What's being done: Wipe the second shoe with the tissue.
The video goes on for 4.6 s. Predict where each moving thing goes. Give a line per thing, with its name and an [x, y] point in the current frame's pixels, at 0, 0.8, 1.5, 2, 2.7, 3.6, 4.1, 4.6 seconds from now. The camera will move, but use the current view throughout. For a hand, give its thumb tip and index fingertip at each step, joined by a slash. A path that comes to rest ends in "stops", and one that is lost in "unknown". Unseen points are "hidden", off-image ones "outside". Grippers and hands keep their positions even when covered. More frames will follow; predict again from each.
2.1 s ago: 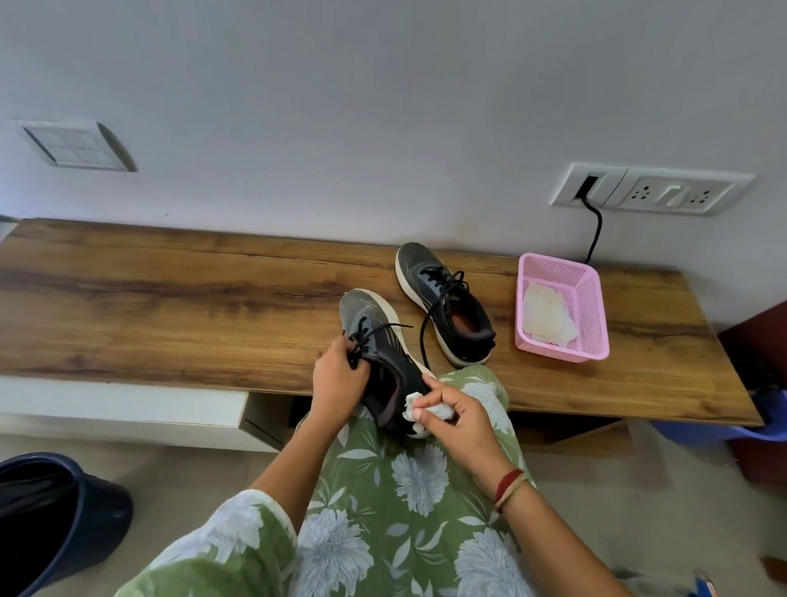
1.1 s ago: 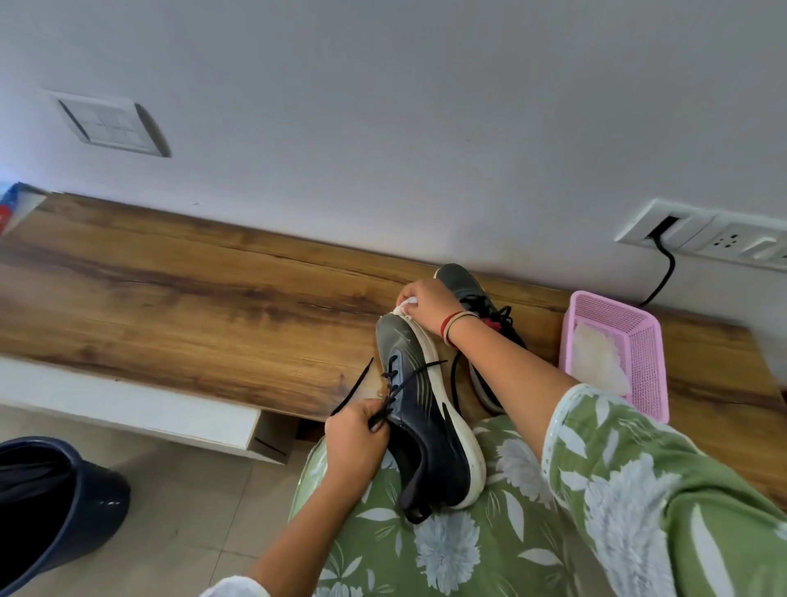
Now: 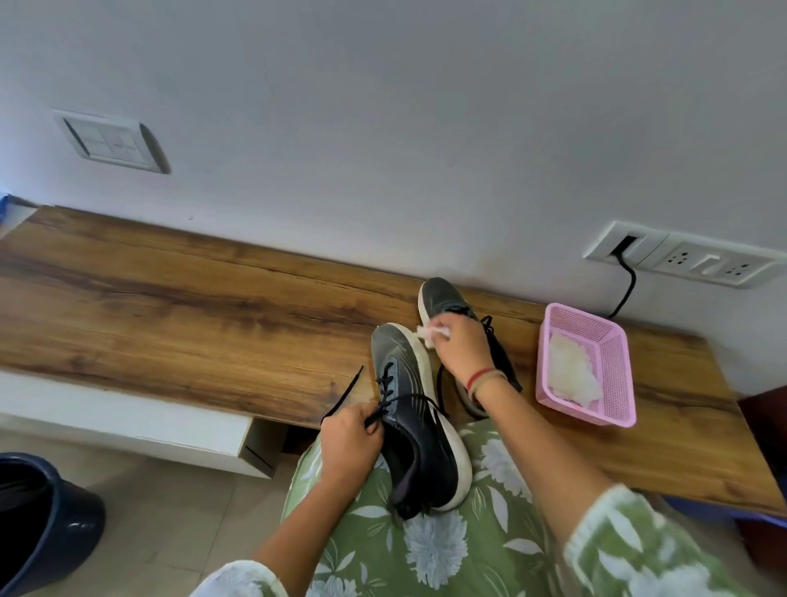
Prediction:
crumpled white tissue: [430, 334] [435, 372] [427, 360] [459, 459] [474, 495] [485, 478] [475, 508] [480, 502]
left hand: [368, 427]/[372, 437] [369, 428]/[379, 435] [372, 423]/[381, 424] [373, 429]/[385, 434] [373, 427]/[382, 441] [375, 424]/[375, 443] stops
right hand: [434, 332]/[426, 328] [440, 373]/[429, 370] [434, 364]/[421, 364] [455, 461]/[445, 459] [469, 484]/[459, 472] [481, 475]/[474, 467] [476, 499]/[465, 490] [477, 493]/[469, 483]

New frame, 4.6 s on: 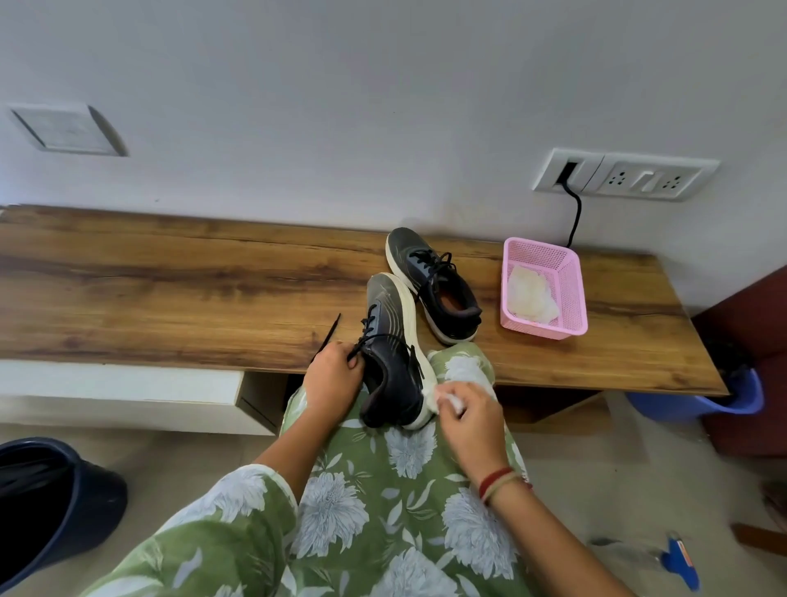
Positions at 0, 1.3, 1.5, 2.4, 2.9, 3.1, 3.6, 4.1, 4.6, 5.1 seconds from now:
black and grey sneaker: [393, 352] [416, 317] [407, 295] [424, 303] [414, 306] [417, 307] [421, 306] [416, 307] [387, 296] [381, 300]
crumpled white tissue: [445, 401] [495, 336] [485, 277] [425, 227] [425, 247] [432, 250] [415, 240] [429, 249] [421, 281] [402, 247]
left hand: [352, 357]/[349, 371] [403, 296]/[411, 305] [390, 241]/[398, 248] [411, 244]/[410, 264] [399, 252]/[401, 265] [403, 254]/[403, 268] [406, 253]/[406, 270] [402, 254]/[404, 270] [361, 238]/[361, 258] [358, 243]/[356, 261]
right hand: [442, 394]/[435, 389] [493, 331]/[491, 323] [484, 271]/[483, 261] [428, 228]/[415, 237] [432, 246]/[428, 242] [445, 268]/[438, 256] [424, 227]/[412, 224] [435, 258]/[432, 251] [426, 287]/[418, 274] [407, 258]/[404, 240]

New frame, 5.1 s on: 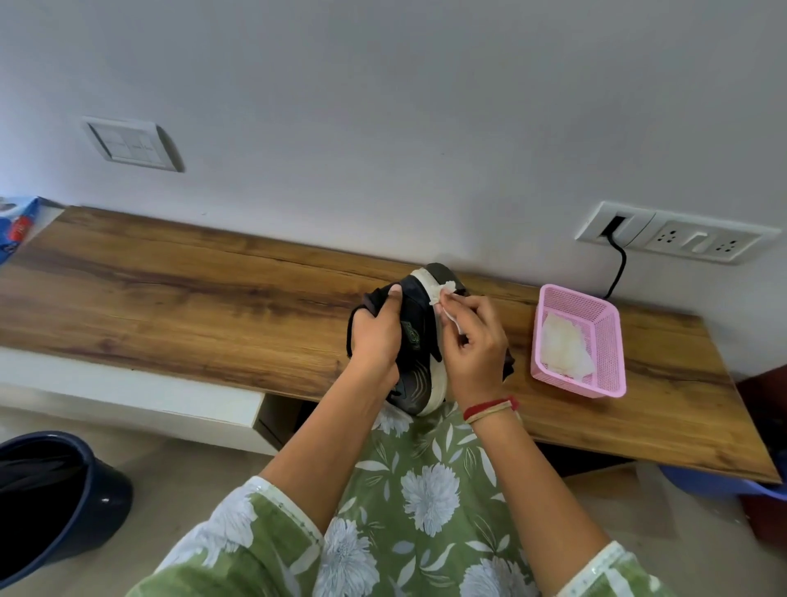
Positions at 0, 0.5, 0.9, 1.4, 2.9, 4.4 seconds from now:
black and grey sneaker: [416, 345] [393, 336] [400, 335] [376, 326] [402, 357] [393, 358]
crumpled white tissue: [444, 295] [438, 363] [427, 274] [390, 275] [427, 352] [433, 382]
left hand: [398, 285]/[395, 302] [363, 275]/[362, 298] [394, 287]/[382, 298] [399, 315]/[389, 337] [406, 333]/[382, 326] [391, 330]/[370, 321]
right hand: [448, 307]/[447, 288] [434, 372]/[428, 363] [423, 275]/[423, 263] [400, 295]/[392, 281] [436, 363]/[420, 360] [450, 386]/[430, 384]

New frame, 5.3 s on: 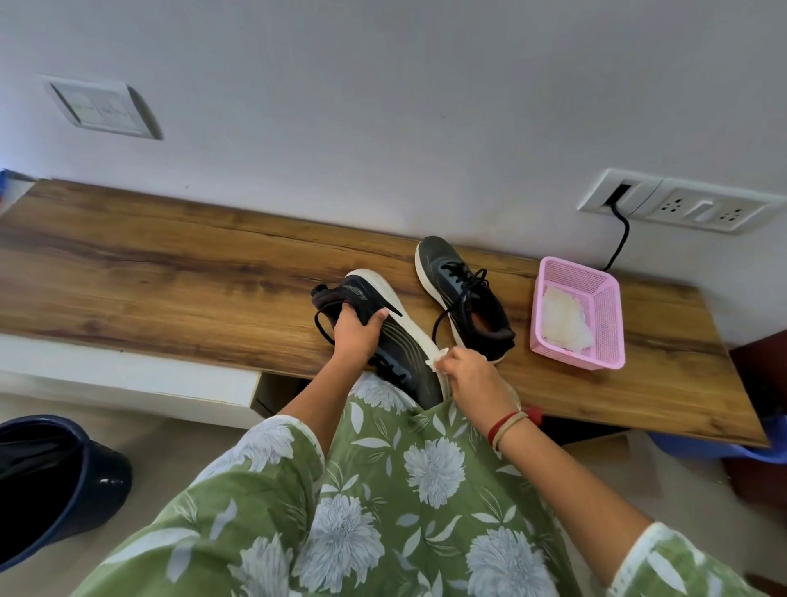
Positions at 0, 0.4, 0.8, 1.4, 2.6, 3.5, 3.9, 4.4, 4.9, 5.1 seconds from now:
crumpled white tissue: [438, 359] [400, 324] [433, 348] [425, 336] [450, 340] [443, 352] [465, 353] [454, 365] [451, 360] [460, 374]
left hand: [385, 307]/[359, 299] [370, 309]/[345, 309] [375, 307]/[352, 310] [389, 335]/[330, 318] [416, 339]/[371, 299] [407, 383]/[367, 300] [405, 379]/[369, 301] [409, 362]/[370, 324] [407, 363]/[359, 312] [408, 362]/[368, 326]
right hand: [454, 369]/[436, 362] [418, 327]/[401, 326] [443, 357]/[432, 354] [435, 339]/[420, 340] [463, 337]/[447, 332] [455, 354]/[438, 354] [471, 353]/[453, 351] [467, 369]/[449, 367] [461, 361]/[448, 358] [465, 372]/[458, 379]

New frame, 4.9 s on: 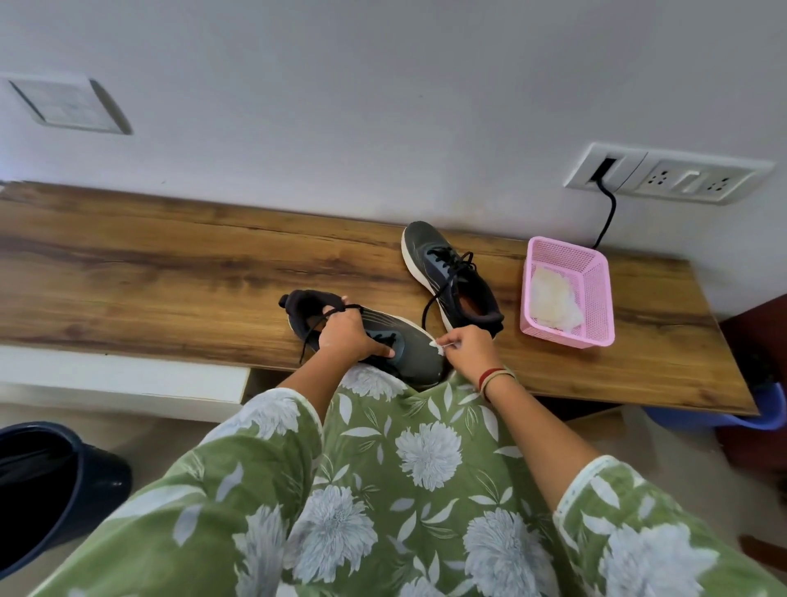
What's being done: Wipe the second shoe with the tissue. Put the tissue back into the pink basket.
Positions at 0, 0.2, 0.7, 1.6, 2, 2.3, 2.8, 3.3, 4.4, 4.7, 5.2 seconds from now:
black and grey sneaker: [368, 336] [369, 334] [370, 336] [369, 337] [363, 334] [367, 335] [370, 333] [367, 335] [369, 295] [371, 293] [372, 289]
crumpled white tissue: [440, 346] [449, 359] [447, 358] [459, 343] [448, 359] [433, 373] [432, 369] [445, 358] [449, 349] [456, 348] [496, 344]
left hand: [396, 351]/[346, 303] [396, 350]/[355, 316] [396, 352]/[358, 319] [396, 348]/[357, 322] [352, 307]/[354, 306] [328, 323]/[332, 322] [322, 309]/[332, 289] [338, 314]/[357, 304] [367, 284]/[350, 291] [368, 308]/[342, 288] [395, 352]/[380, 323]
right hand: [450, 346]/[437, 343] [454, 357]/[447, 364] [451, 356]/[443, 358] [460, 339]/[452, 337] [448, 355]/[442, 350] [433, 369]/[427, 365] [432, 365]/[427, 360] [450, 359]/[446, 348] [455, 349]/[451, 338] [461, 355]/[460, 333] [501, 352]/[494, 345]

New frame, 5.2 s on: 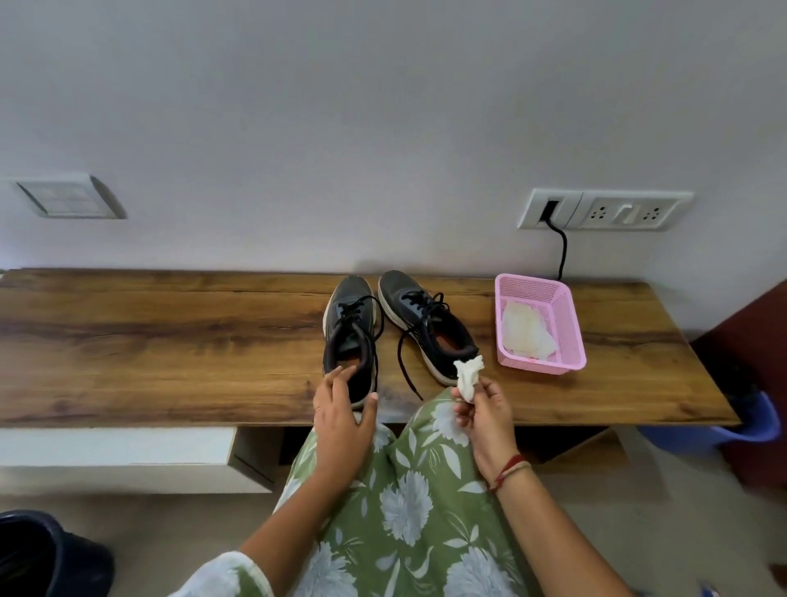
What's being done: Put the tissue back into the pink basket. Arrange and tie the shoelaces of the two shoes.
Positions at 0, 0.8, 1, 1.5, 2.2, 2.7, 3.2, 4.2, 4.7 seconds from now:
black and grey sneaker: [428, 326] [428, 326] [428, 326] [427, 324] [404, 344] [407, 343] [400, 336] [406, 355] [409, 354]
crumpled white tissue: [469, 375] [530, 385] stops
left hand: [374, 393]/[358, 367] [380, 376]/[361, 356] [374, 373]/[354, 354] [363, 382]/[342, 369] [368, 374]/[328, 338] [402, 358]/[385, 322] [388, 355]/[376, 331] [410, 296]/[389, 289] [428, 295]/[401, 288]
right hand: [475, 383]/[467, 377] [542, 388]/[541, 386] [547, 380]/[553, 379] [436, 365]/[448, 347] [390, 375]/[409, 386] [407, 383]/[413, 385] [401, 334]/[393, 353] unknown

